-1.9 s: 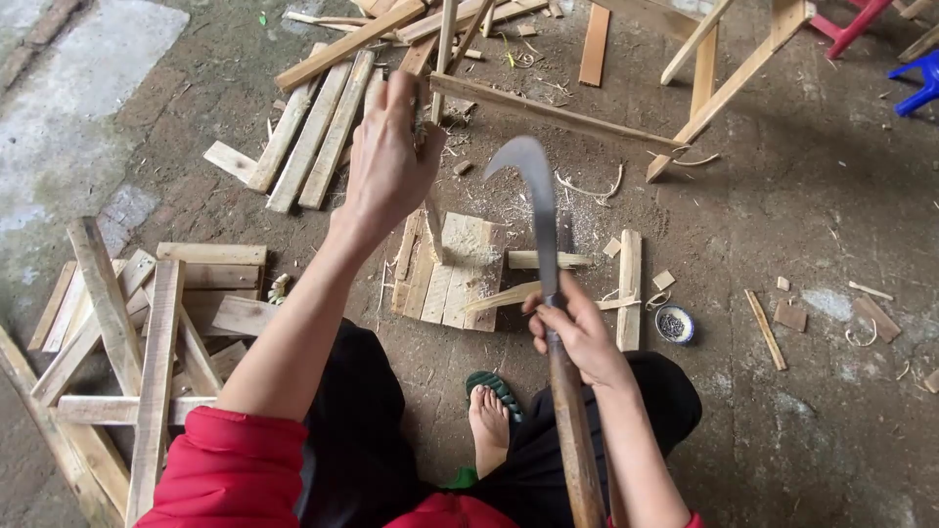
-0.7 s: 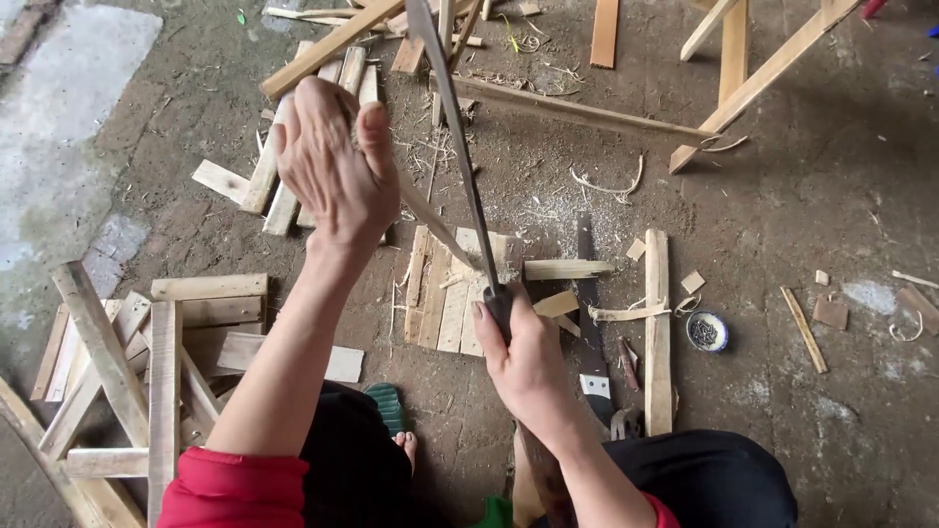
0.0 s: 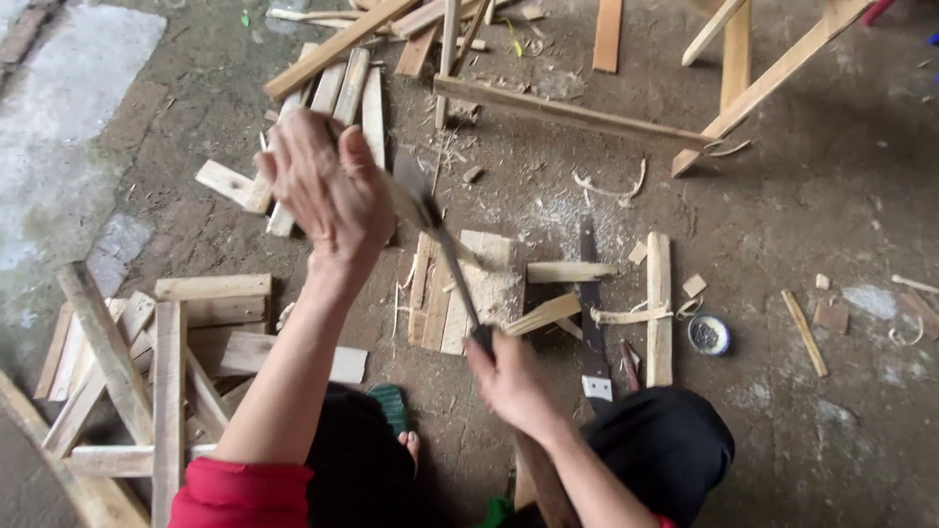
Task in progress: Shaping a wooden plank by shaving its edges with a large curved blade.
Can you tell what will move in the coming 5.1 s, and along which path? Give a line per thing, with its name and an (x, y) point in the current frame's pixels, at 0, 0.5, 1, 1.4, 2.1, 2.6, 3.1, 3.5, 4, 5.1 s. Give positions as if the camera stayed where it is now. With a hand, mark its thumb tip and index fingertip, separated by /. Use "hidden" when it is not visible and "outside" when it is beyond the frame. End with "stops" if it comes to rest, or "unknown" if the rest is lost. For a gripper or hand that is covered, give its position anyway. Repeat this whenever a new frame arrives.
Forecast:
curved billhook with wooden handle: (481, 336) (502, 317) (514, 305) (495, 332) (534, 351) (553, 300) (531, 297) (538, 330) (517, 328) (554, 318)
pale tapered wooden plank: (403, 198) (404, 199) (405, 200) (410, 205) (376, 212) (393, 215) (394, 210) (416, 212) (423, 207) (420, 201)
left hand: (355, 135)/(342, 136) (362, 143)/(356, 147) (361, 134)/(349, 142) (384, 145)/(362, 150) (310, 152)/(325, 141) (322, 149)/(343, 144) (330, 134)/(342, 144) (385, 147)/(381, 146) (390, 148)/(394, 143) (401, 117)/(374, 126)
right hand: (466, 345)/(470, 360) (483, 332)/(484, 347) (493, 318)/(497, 336) (479, 333)/(486, 363) (532, 352)/(518, 369) (549, 298)/(525, 272) (510, 314)/(521, 280) (523, 352)/(528, 337) (500, 354)/(505, 334) (526, 345)/(521, 330)

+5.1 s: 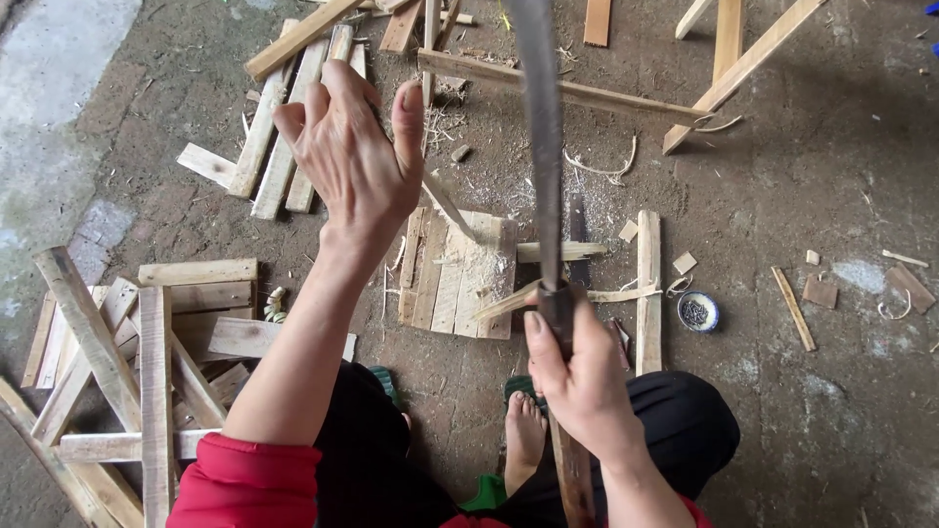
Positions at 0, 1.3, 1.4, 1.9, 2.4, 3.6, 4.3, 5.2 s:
curved billhook with wooden handle: (555, 298) (486, 314) (498, 310) (499, 312) (505, 315) (545, 315) (498, 324) (501, 329)
left hand: (406, 86)/(376, 97) (370, 121)/(373, 120) (374, 124)/(376, 125) (378, 132)/(375, 134) (390, 129)/(384, 133) (395, 130)/(393, 129) (392, 138)/(392, 126) (380, 117)/(381, 121)
right hand: (526, 324)/(521, 309) (473, 332)/(479, 333) (482, 331)/(486, 333) (490, 322)/(494, 343) (488, 329)/(501, 355) (522, 328)/(526, 330) (487, 338)/(490, 319) (487, 342)/(495, 353)

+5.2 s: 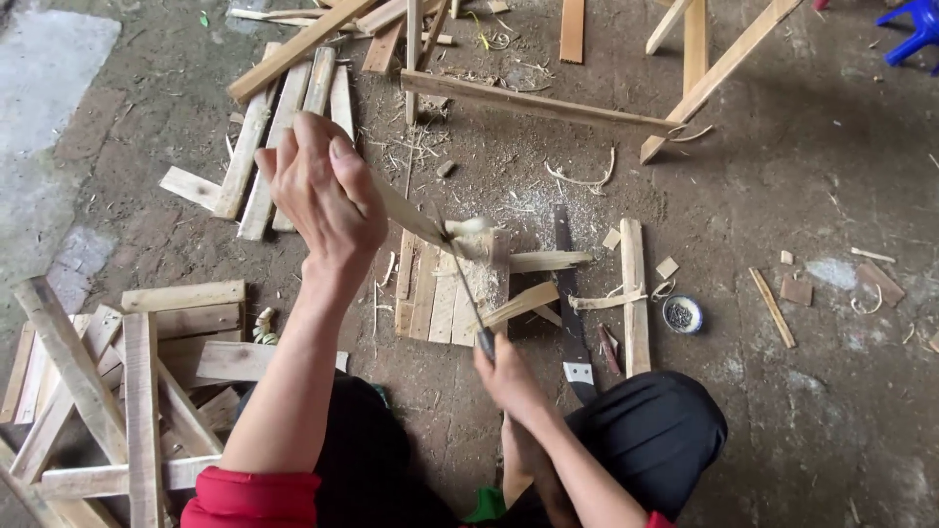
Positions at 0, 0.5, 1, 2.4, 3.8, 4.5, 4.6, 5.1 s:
curved billhook with wooden handle: (486, 339) (481, 326) (567, 289) (638, 351) (642, 354) (606, 325) (600, 320) (549, 322)
pale tapered wooden plank: (390, 198) (379, 204) (348, 228) (643, 324) (642, 325) (590, 329) (582, 329) (542, 307)
slatted wooden work block: (452, 285) (452, 285) (452, 285) (430, 286) (399, 279) (466, 270) (468, 270) (486, 279)
left hand: (348, 143)/(350, 145) (338, 156)/(339, 149) (312, 165)/(292, 125) (392, 283)/(379, 293) (378, 306)/(369, 318) (432, 278)/(406, 279) (429, 273)/(387, 266) (561, 367)/(622, 296)
right hand: (472, 353)/(481, 363) (470, 336)/(478, 351) (563, 310)/(559, 307) (661, 302)/(617, 291) (661, 301)/(607, 287) (599, 302)/(557, 297) (590, 300)/(552, 298) (556, 274)/(526, 286)

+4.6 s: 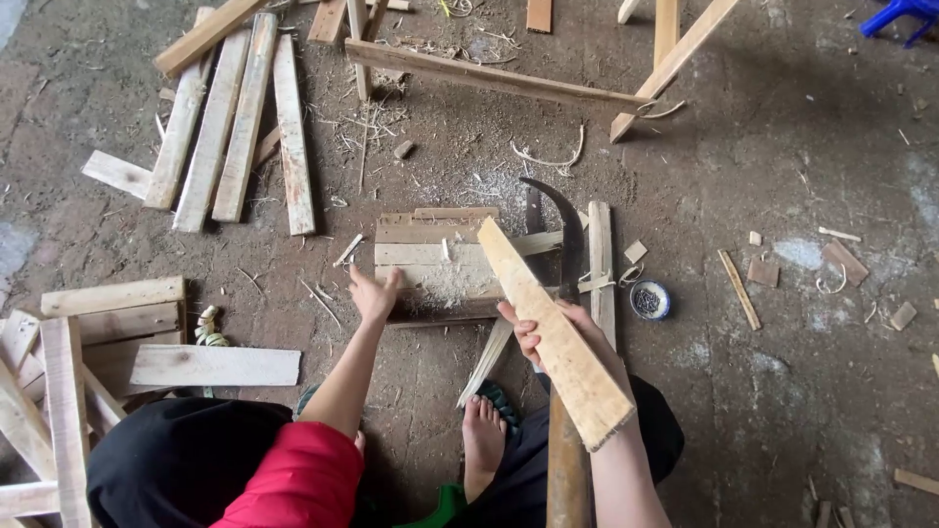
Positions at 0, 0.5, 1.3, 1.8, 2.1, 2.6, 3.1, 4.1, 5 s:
curved billhook with wooden handle: (569, 323) (517, 326) (461, 319) (482, 296) (466, 334) (471, 319) (469, 321) (477, 329) (473, 328)
pale tapered wooden plank: (552, 331) (508, 314) (387, 170) (365, 185) (352, 178) (379, 181) (377, 181) (394, 206) (400, 217)
slatted wooden work block: (439, 265) (434, 315) stops
left hand: (398, 269)/(353, 263) (525, 381)/(588, 308) (380, 66)/(324, 25) (294, 90)/(274, 62) (290, 97)/(273, 70) (330, 104)/(297, 37) (338, 102)/(328, 58) (401, 164)/(378, 90) (389, 172)/(373, 93)
right hand: (559, 302)/(522, 299) (523, 277)/(494, 288) (447, 336)/(454, 331) (454, 324)/(463, 292) (440, 353)/(442, 342) (463, 339)/(459, 332) (446, 346)/(449, 349) (465, 352)/(479, 362) (460, 347)/(468, 357)

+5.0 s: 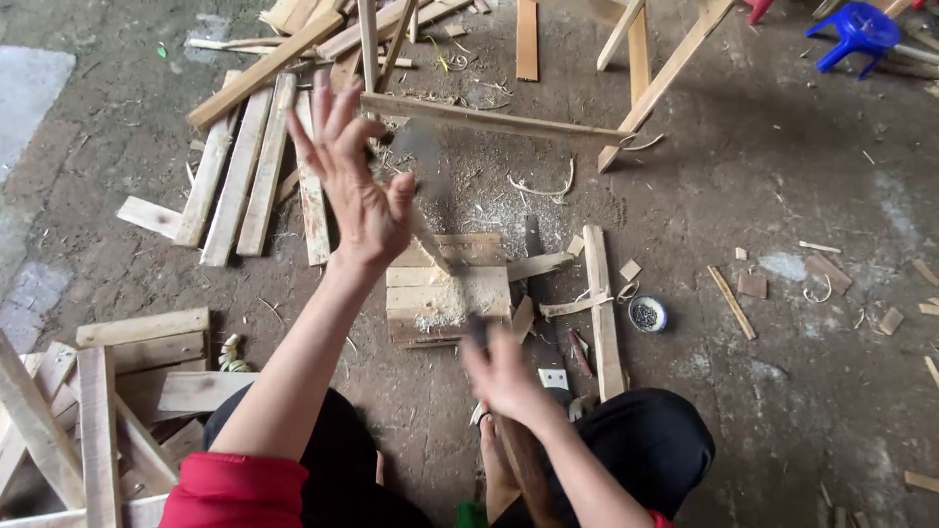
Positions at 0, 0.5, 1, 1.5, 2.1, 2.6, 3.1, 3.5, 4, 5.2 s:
curved billhook with wooden handle: (477, 329) (470, 335) (465, 333) (457, 343) (471, 342) (469, 349) (465, 343) (456, 346) (459, 346) (511, 307)
pale tapered wooden plank: (412, 217) (412, 212) (396, 207) (383, 213) (392, 210) (391, 209) (392, 221) (388, 221) (394, 225) (380, 217)
left hand: (405, 176)/(390, 117) (400, 176)/(392, 122) (379, 163)/(365, 116) (364, 172)/(350, 107) (374, 170)/(360, 105) (364, 156)/(311, 92) (371, 156)/(315, 105) (370, 165)/(316, 113) (376, 172)/(335, 117) (353, 173)/(317, 132)
right hand: (465, 346)/(472, 356) (455, 352)/(461, 360) (451, 352)/(462, 357) (442, 364)/(448, 374) (460, 365)/(467, 373) (458, 371)/(462, 377) (451, 361)/(459, 373) (440, 370)/(448, 381) (445, 369)/(453, 382) (487, 328)/(475, 317)

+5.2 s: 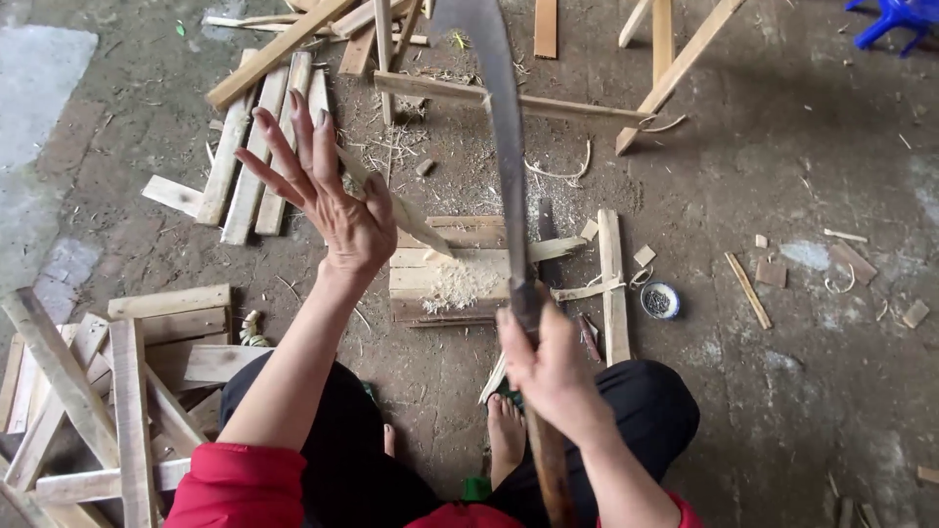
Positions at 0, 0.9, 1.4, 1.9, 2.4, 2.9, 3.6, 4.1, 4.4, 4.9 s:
curved billhook with wooden handle: (524, 298) (498, 307) (515, 298) (503, 304) (491, 311) (487, 310) (484, 342) (442, 354) (442, 361) (470, 355)
pale tapered wooden plank: (393, 205) (385, 221) (396, 227) (392, 229) (389, 229) (388, 228) (371, 233) stops
left hand: (368, 160)/(330, 119) (299, 162)/(342, 175) (313, 176)/(352, 189) (313, 182)/(352, 199) (309, 181)/(361, 197) (296, 201)/(351, 198) (257, 215)/(320, 205) (214, 208)/(267, 191) (218, 205)/(270, 195) (261, 205)/(306, 198)
right hand: (500, 318)/(488, 306) (486, 312)/(479, 333) (502, 303)/(490, 324) (488, 308)/(488, 338) (477, 321)/(482, 338) (474, 320)/(476, 329) (470, 354)/(488, 368) (437, 366)/(444, 371) (437, 371)/(445, 370) (465, 370)/(467, 368)

